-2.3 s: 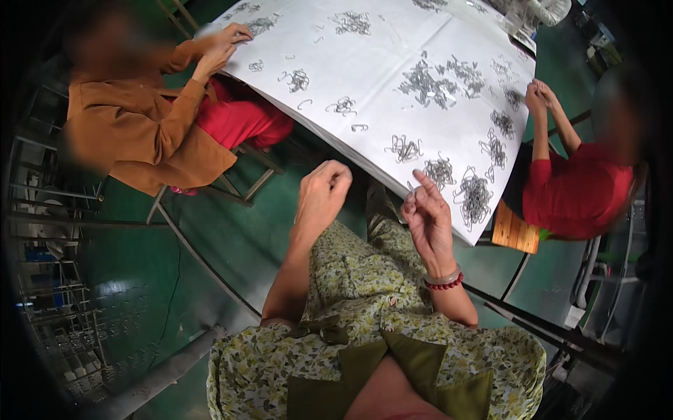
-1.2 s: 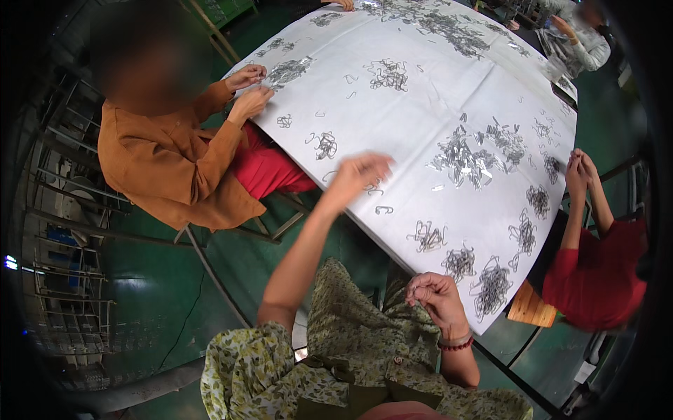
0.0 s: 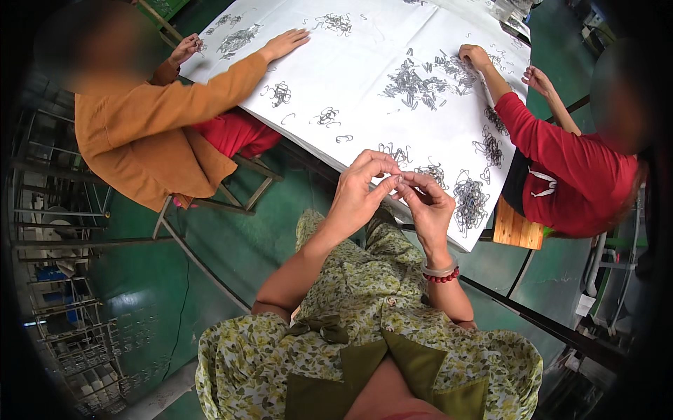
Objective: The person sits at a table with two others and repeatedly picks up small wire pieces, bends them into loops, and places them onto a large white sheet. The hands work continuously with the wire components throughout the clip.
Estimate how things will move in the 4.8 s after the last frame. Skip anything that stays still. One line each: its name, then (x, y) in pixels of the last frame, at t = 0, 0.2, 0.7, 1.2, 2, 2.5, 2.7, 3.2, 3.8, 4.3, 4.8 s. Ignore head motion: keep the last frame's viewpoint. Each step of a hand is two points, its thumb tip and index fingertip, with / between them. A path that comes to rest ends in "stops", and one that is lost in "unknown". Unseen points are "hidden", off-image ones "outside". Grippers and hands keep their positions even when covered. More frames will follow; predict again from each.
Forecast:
bunch of linked wire hooks and metal clips: (399, 182) (391, 178) (356, 172) (376, 173) (386, 173) (402, 162) (411, 161) (461, 199) (537, 221) (524, 200) (481, 162)
left hand: (396, 178)/(395, 171) (387, 174)/(387, 170) (349, 172)/(350, 169) (368, 174)/(368, 167) (377, 177)/(377, 173) (360, 131)/(363, 112) (336, 48)/(336, 49) (348, 57)/(343, 57) (428, 165)/(430, 162) (441, 148)/(438, 139) (339, 34)/(320, 25)
right hand: (399, 187)/(400, 173) (398, 185)/(400, 164) (401, 119)/(395, 114) (383, 175)/(382, 165) (392, 170)/(392, 163) (403, 166)/(405, 156) (415, 165)/(417, 154) (464, 200)/(469, 192) (539, 224)/(548, 220) (523, 203)/(529, 198) (479, 167)/(484, 162)

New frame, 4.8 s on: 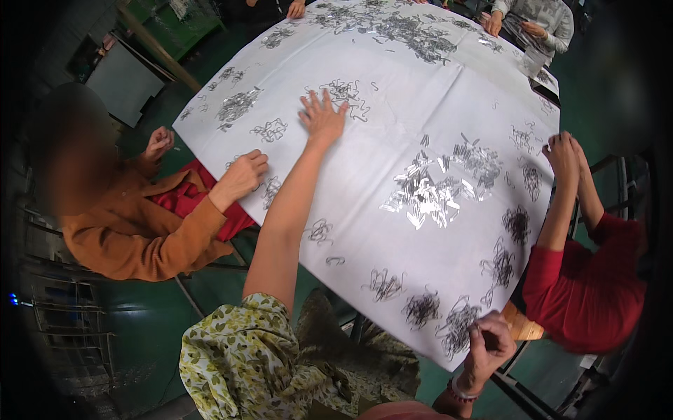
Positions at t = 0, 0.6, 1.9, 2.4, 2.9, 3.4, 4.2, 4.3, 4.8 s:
bunch of linked wire hooks and metal clips: (475, 324) (471, 319) (388, 358) (374, 360) (370, 362) (363, 356) (314, 353) (305, 351) (316, 352)
loose pile of wire hooks: (342, 96) (361, 116) (372, 191) stops
left hand: (346, 105)/(325, 91) (380, 132)/(380, 118) (361, 209)/(360, 207) (359, 206)/(357, 203) (361, 216)/(357, 213) (359, 361)/(360, 357) (304, 348)/(305, 346) (296, 347)/(296, 344) (308, 349)/(309, 347)
right hand: (471, 330)/(478, 326) (470, 323)/(476, 321) (384, 359)/(383, 354) (377, 358)/(376, 355) (372, 361)/(370, 357) (369, 356)/(371, 351) (353, 232)/(352, 227) (349, 234)/(347, 231) (458, 247)/(460, 240)

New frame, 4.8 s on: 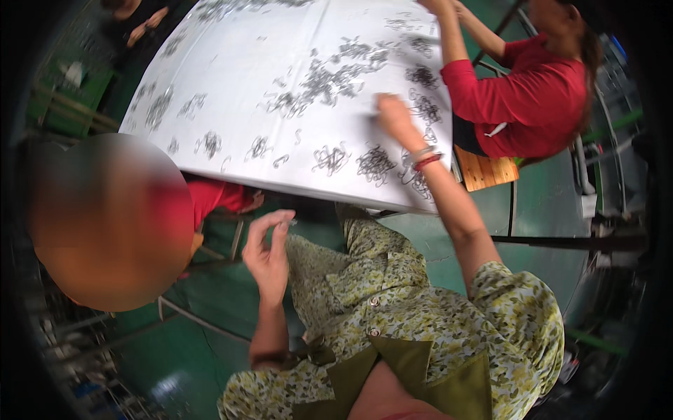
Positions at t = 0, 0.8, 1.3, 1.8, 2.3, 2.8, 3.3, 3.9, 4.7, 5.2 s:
bunch of linked wire hooks and metal clips: (291, 220) (306, 210) (308, 199) (314, 202) (319, 207) (326, 201) (326, 200) (316, 198) (306, 205) (314, 196)
S-shaped wire hook: (298, 136) (298, 136) (298, 136) (298, 136) (298, 136) (297, 138) (318, 199) hidden hidden hidden
left hand: (283, 222)/(282, 217) (301, 212)/(300, 208) (304, 204)/(302, 199) (310, 209)/(309, 204) (286, 161)/(284, 160) (299, 141)/(298, 139) (320, 196)/(320, 193) (307, 200)/(308, 198) (302, 200)/(301, 196) (311, 199)/(311, 195)
right hand: (379, 115)/(377, 108) (346, 109)/(345, 107) (320, 186)/(314, 161) (319, 203)/(314, 198) (327, 211)/(321, 205) (334, 201)/(326, 194) (331, 197)/(327, 187) (359, 110)/(354, 106) (328, 150)/(327, 147) (315, 192)/(314, 187)

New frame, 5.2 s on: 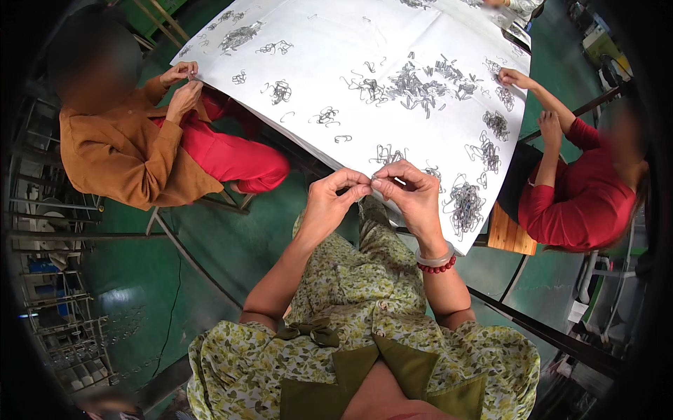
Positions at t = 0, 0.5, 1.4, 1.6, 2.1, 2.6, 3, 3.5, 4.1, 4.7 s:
bunch of linked wire hooks and metal clips: (371, 186) (371, 197) (384, 211) (387, 204) (385, 196) (367, 190) (360, 193) (364, 191) (371, 189) (367, 197)
left hand: (366, 186)/(366, 183) (356, 159)/(359, 151) (377, 157)/(377, 156) (382, 189)/(381, 185) (382, 193)/(382, 184) (359, 187)/(359, 183) (357, 185)/(356, 183) (357, 190)/(356, 183) (365, 193)/(364, 187) (367, 115)/(361, 117)
right hand: (376, 182)/(377, 177) (372, 199)/(373, 195) (385, 204)/(384, 195) (387, 201)/(388, 192) (392, 199)/(394, 184) (431, 117)/(432, 118) (424, 124)/(420, 119) (374, 192)/(371, 185) (376, 188)/(376, 181) (370, 201)/(370, 192)

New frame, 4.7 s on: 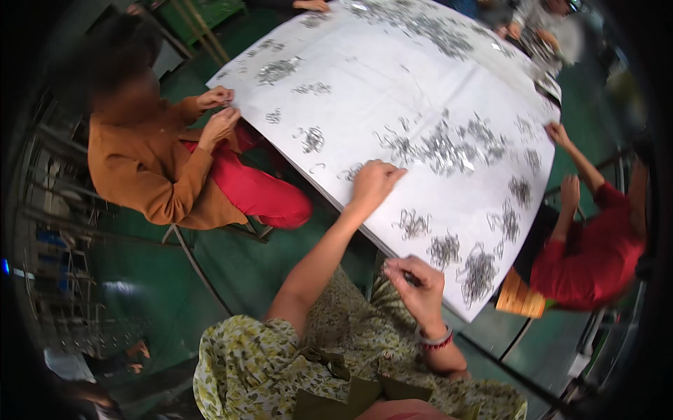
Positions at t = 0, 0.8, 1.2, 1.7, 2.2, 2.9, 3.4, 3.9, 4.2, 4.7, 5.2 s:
bunch of linked wire hooks and metal clips: (386, 267) (399, 264) (399, 258) (381, 255) (367, 251) (386, 262) (376, 278) (379, 271) (398, 263) (402, 264) (383, 253)
left hand: (396, 176)/(391, 176) (396, 220)/(397, 217) (395, 258)/(394, 254) (372, 248)/(375, 246) (366, 246)/(367, 241) (381, 264)/(381, 257) (387, 159)/(381, 162) (384, 157)/(384, 156) (394, 223)/(395, 218) (395, 260)/(400, 255) (373, 254)/(375, 251)
right hand: (388, 271)/(389, 263) (400, 262)/(402, 249) (401, 266)/(403, 253) (476, 168)/(474, 161) (437, 191)/(438, 185) (390, 264)/(392, 260) (379, 278)/(379, 270) (386, 274)/(383, 267) (402, 263)/(400, 256) (409, 268)/(411, 254) (456, 183)/(452, 177)

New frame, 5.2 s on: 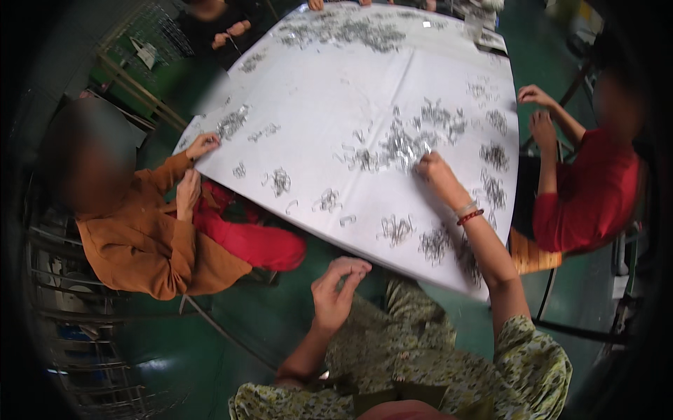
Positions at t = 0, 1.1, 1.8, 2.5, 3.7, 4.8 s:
bunch of linked wire hooks and metal clips: (368, 269) (371, 276) (366, 281) (368, 296) (378, 287) (364, 275)
left hand: (359, 272)/(360, 269) (358, 278)/(356, 272) (364, 283)/(362, 277) (348, 174)/(348, 171) (372, 295)/(372, 287) (355, 276)/(355, 275)
right hand: (427, 173)/(420, 169) (382, 280)/(380, 274) (372, 282)/(368, 277) (372, 296)/(370, 291) (381, 288)/(377, 278) (416, 165)/(411, 161)

